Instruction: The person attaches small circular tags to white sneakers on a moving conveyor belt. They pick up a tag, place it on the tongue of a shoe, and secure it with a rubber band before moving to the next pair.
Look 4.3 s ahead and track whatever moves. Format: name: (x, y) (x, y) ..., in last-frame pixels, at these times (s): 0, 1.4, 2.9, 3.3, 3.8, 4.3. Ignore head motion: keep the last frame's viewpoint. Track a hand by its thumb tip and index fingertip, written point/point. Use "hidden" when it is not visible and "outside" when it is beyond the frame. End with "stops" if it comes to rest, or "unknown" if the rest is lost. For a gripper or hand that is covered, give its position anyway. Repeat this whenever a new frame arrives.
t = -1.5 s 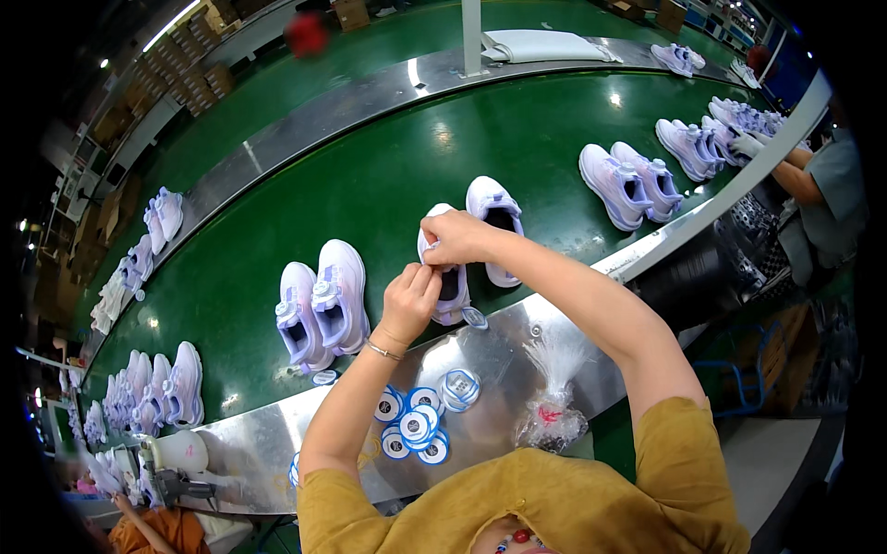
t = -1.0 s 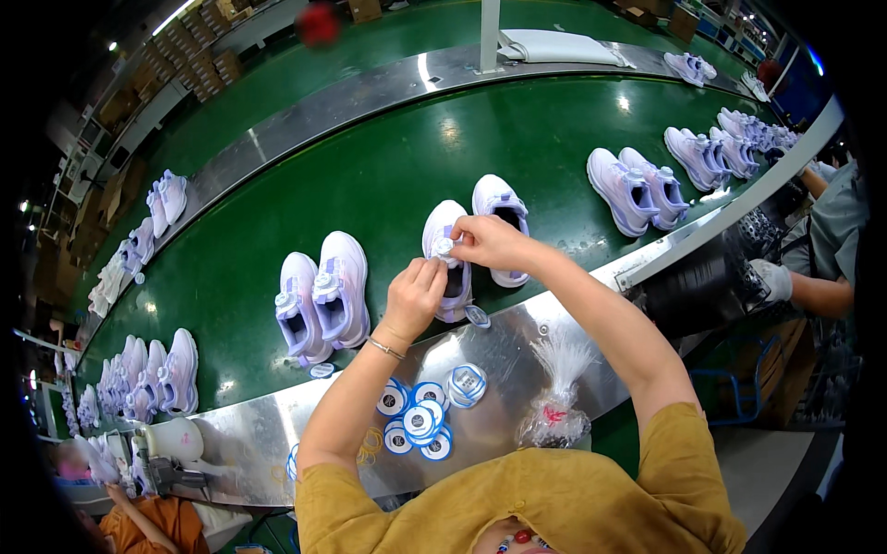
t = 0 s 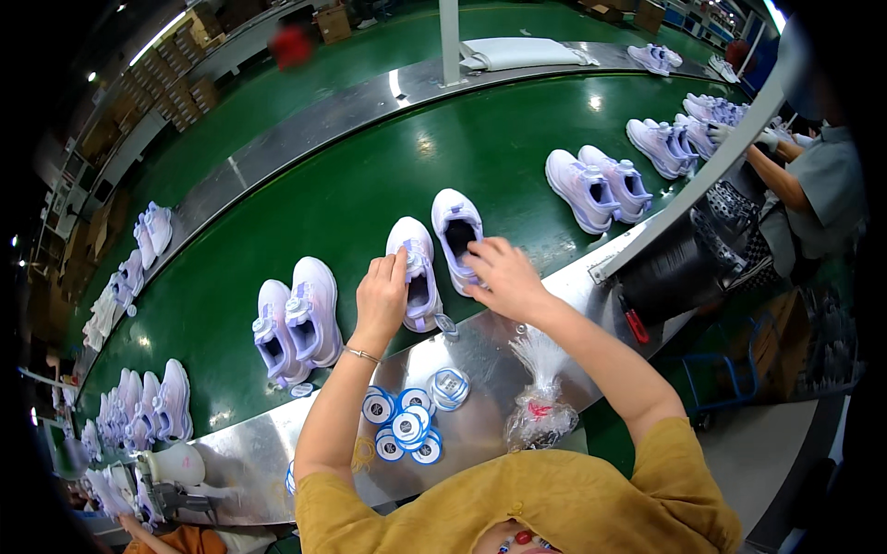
white and lavender sneaker: (459, 238) (467, 248) (461, 247) (443, 253) (443, 256) (428, 262)
left hand: (404, 282)/(403, 250) (463, 257)/(458, 255) (476, 246)/(468, 239) (448, 249)/(437, 245) (444, 244)/(431, 246) (414, 246)/(407, 237)
right hand: (473, 283)/(469, 262) (477, 255)/(478, 241) (463, 269)/(464, 257) (445, 278)/(444, 265) (441, 277)/(442, 264) (424, 282)/(426, 269)

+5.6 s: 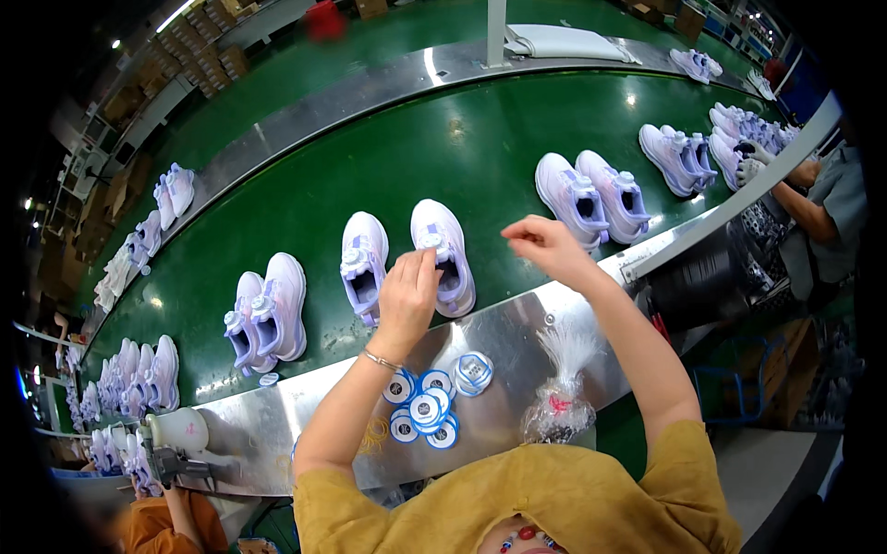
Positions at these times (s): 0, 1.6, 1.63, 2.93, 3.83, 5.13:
white and lavender sneaker: (443, 256) (375, 310) stops
round grey-blue tag: (473, 371) (475, 381) (473, 381) (482, 386) (474, 414) hidden
thin clear plastic tag fastener: hidden (580, 367) (570, 373) (506, 408) (470, 445) (431, 450)
left hand: (437, 273)/(435, 250) (484, 406)/(476, 388) (480, 405)/(472, 386) (494, 421)/(490, 423) (467, 447)/(466, 447) (405, 442)/(403, 436)
right hand: (513, 244)/(508, 234) (579, 366)/(576, 364) (570, 371)/(568, 368) (507, 410)/(510, 409) (476, 454)/(477, 447) (436, 452)/(444, 451)

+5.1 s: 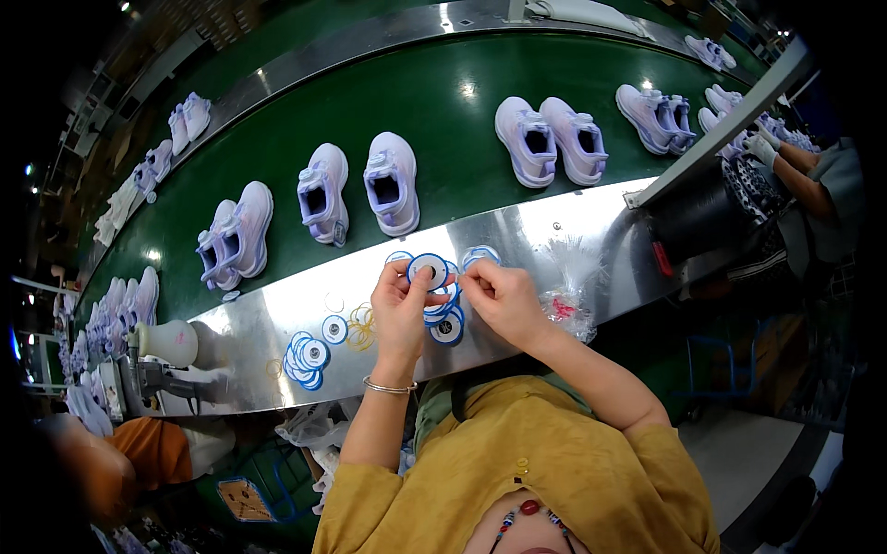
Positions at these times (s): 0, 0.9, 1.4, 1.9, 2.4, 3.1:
round grey-blue tag: hidden hidden hidden (612, 139) (589, 138) (572, 140)
round blue-rimmed white tag: (427, 271) (523, 253) (547, 209) (567, 172) (582, 142) (565, 145)
thin clear plastic tag fastener: (457, 278) (533, 245) (580, 178) (586, 148) (586, 125) (568, 126)
left hand: (427, 267)/(425, 264) (524, 253)/(521, 241) (563, 177)/(562, 175) (575, 142)/(573, 147) (581, 127)/(582, 129) (560, 124)/(561, 125)
right hand: (464, 279)/(471, 283) (539, 260)/(535, 250) (596, 198)/(595, 196) (603, 156)/(601, 152) (596, 127)/(591, 123) (581, 124)/(577, 126)

